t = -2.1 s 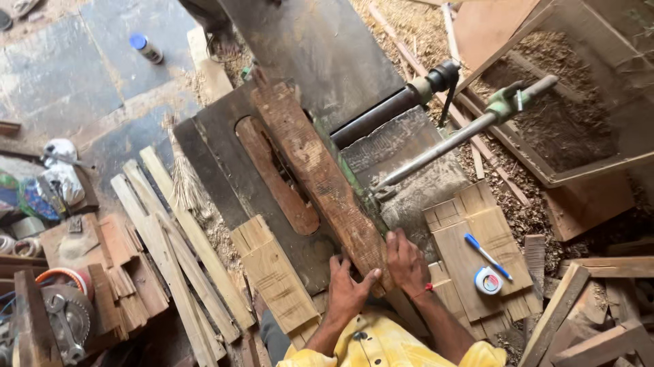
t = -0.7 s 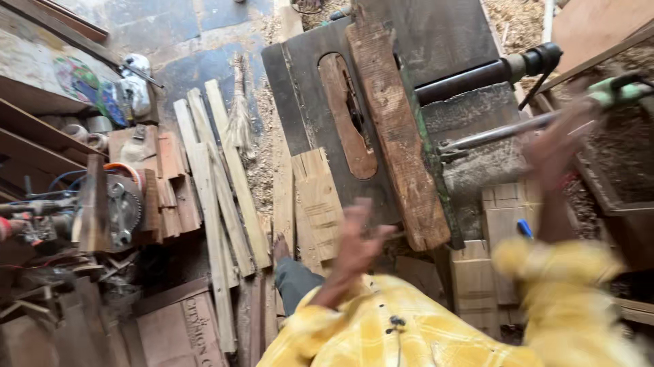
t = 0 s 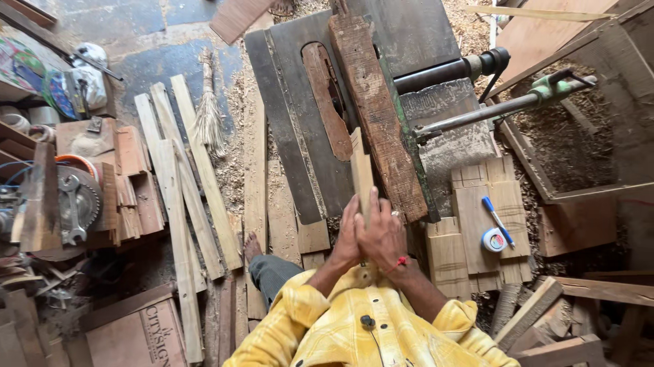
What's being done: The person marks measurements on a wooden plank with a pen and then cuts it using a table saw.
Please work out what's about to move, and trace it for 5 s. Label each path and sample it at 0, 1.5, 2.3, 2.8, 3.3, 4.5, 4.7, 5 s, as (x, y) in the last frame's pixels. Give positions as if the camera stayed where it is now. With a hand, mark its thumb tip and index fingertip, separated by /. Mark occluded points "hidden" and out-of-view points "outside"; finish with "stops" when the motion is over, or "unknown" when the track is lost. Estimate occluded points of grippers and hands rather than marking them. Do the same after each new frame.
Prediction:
light wooden plank with tenon ends: (363, 189) (373, 180) (375, 159) (370, 150) (365, 140) (320, 208) (326, 209) (327, 213)
left hand: (368, 214)/(356, 192) (388, 211)/(361, 175) (382, 194)/(363, 160) (370, 189)/(359, 153) (369, 179)/(357, 145) (314, 225)/(340, 205) (318, 227)/(345, 203) (321, 225)/(350, 204)
right hand: (360, 215)/(377, 189) (400, 173)/(416, 163) (371, 161)/(379, 138) (363, 149)/(372, 127) (360, 139)/(370, 117) (350, 283)/(351, 248) (354, 291)/(355, 254) (354, 295)/(356, 257)

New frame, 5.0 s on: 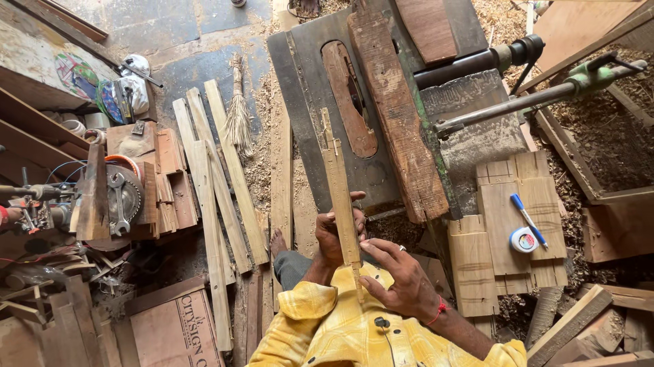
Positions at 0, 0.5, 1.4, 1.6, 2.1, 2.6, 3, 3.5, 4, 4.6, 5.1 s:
light wooden plank with tenon ends: (341, 204) (342, 201) (332, 174) (312, 188) stops
saw fence with thick brown wooden beam: (398, 115) (398, 115) (398, 115) (398, 115) (398, 115) (398, 115) (398, 115) (390, 112) (388, 100) (393, 101) (389, 105)
black locking lever on green clamp: (607, 60) (607, 60) (607, 60) (607, 60) (607, 60) (607, 60) (607, 60) (607, 60) (607, 60) (595, 67) (594, 67)
left hand: (332, 213)/(361, 194) (332, 205)/(360, 197) (385, 207)/(365, 177) (387, 210)/(366, 180) (349, 196)/(337, 172) (412, 202)/(393, 181) (417, 204)/(396, 187) (413, 206)/(391, 191) (412, 203)/(391, 191) (417, 201)/(395, 186) (415, 205)/(394, 195)
right hand: (361, 281)/(365, 244) (359, 279)/(368, 237) (457, 194)/(453, 192) (550, 167)/(533, 165) (551, 167)/(541, 165) outside (613, 68)/(593, 72) (441, 172)/(441, 179) (459, 154)/(459, 162) (585, 67)/(619, 61) (583, 70)/(612, 83)

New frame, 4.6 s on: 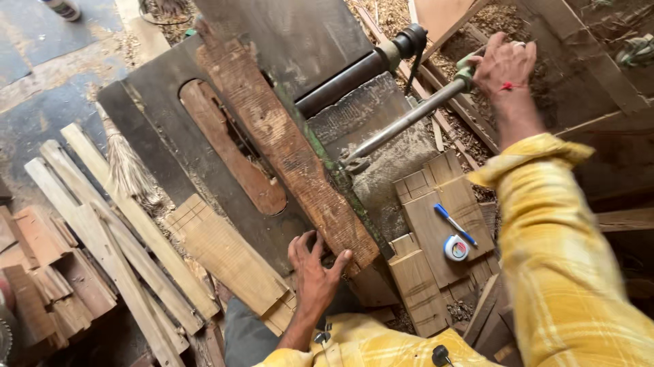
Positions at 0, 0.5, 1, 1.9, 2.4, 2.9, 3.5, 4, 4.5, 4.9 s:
light wooden plank with tenon ends: (231, 263) (231, 263) (231, 263) (280, 263) (295, 286) (299, 276) (313, 236) (310, 234) (295, 205) (286, 195)
left hand: (350, 256)/(323, 239) (349, 261)/(325, 246) (332, 277)/(298, 254) (293, 314)/(264, 286) (284, 327)/(290, 294) (318, 296)/(295, 288) (323, 271)/(317, 255) (316, 279)/(312, 254) (270, 257)/(254, 237) (235, 247)/(206, 239)
right hand: (474, 54)/(503, 41) (473, 54)/(500, 62) (420, 90)/(472, 53) (312, 295)/(298, 306) (336, 318)/(315, 324) (325, 361)/(327, 319) (333, 275)/(327, 252) (324, 264)/(319, 237) (308, 235)/(300, 209) (299, 223)/(290, 197)

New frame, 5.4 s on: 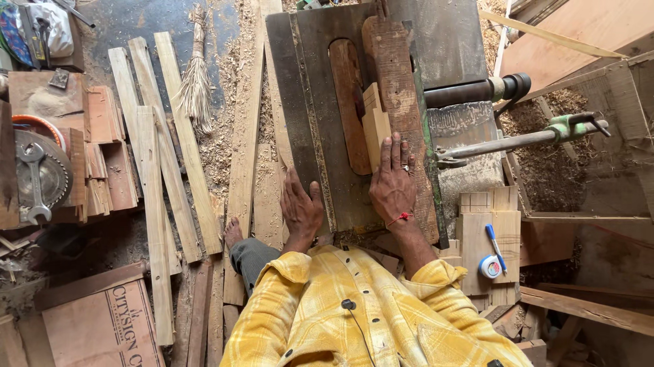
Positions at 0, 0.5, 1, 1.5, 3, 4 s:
light wooden plank with tenon ends: (379, 138) (378, 128) (412, 221) (446, 261) (383, 156) (370, 100)
right hand: (382, 168)/(390, 140) (382, 157)/(391, 130) (419, 228)/(434, 201) (467, 265)/(441, 244) (386, 186)/(395, 157) (374, 137)/(382, 100)

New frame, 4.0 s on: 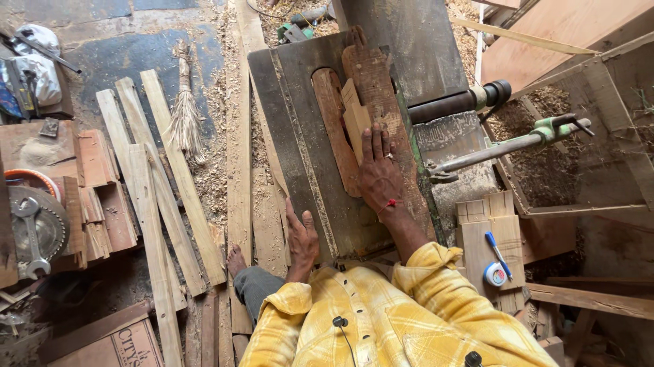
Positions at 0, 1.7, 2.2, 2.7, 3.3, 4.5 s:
light wooden plank with tenon ends: (360, 131) (269, 115) (355, 280) (348, 312) (356, 316) (358, 315)
left hand: (307, 211)/(286, 198) (302, 203)/(285, 193) (321, 296)/(319, 267) (363, 349)/(327, 302) (342, 339)/(325, 303) (341, 338)/(328, 304)
right hand: (366, 166)/(371, 130) (298, 157)/(290, 136) (380, 271)/(358, 249) (369, 300)/(339, 287) (366, 295)/(341, 279) (370, 299)/(347, 276)

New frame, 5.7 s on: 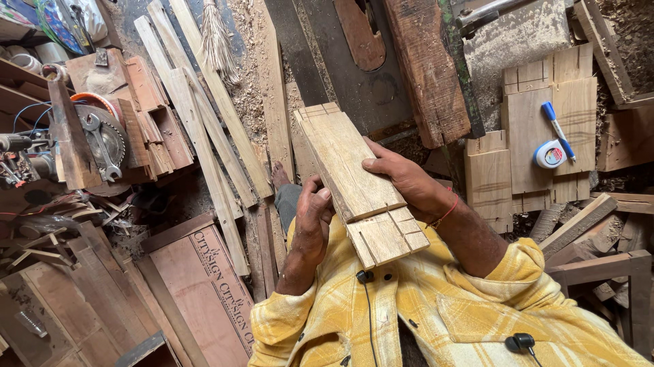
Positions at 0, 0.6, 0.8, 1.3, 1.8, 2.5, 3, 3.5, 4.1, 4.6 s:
light wooden plank with tenon ends: (357, 181) (356, 182) (356, 181) (362, 177) (358, 141) (386, 144) (385, 148) (382, 149) (375, 118) (395, 102)
left hand: (322, 193)/(333, 176) (321, 192)/(331, 175) (321, 193)/(330, 175) (324, 188)/(334, 173) (299, 139)/(305, 137) (326, 58)/(328, 51) (337, 54)/(330, 47) (329, 50)/(333, 48) (270, 173)/(268, 172) (302, 113)/(289, 100)
right hand: (367, 161)/(351, 142) (365, 161)/(348, 142) (364, 161)/(348, 142) (374, 164)/(358, 137) (373, 142)/(376, 115) (399, 147)/(408, 128) (406, 159)/(410, 142) (395, 153)/(401, 138) (388, 135)/(401, 100) (407, 137)/(406, 103)

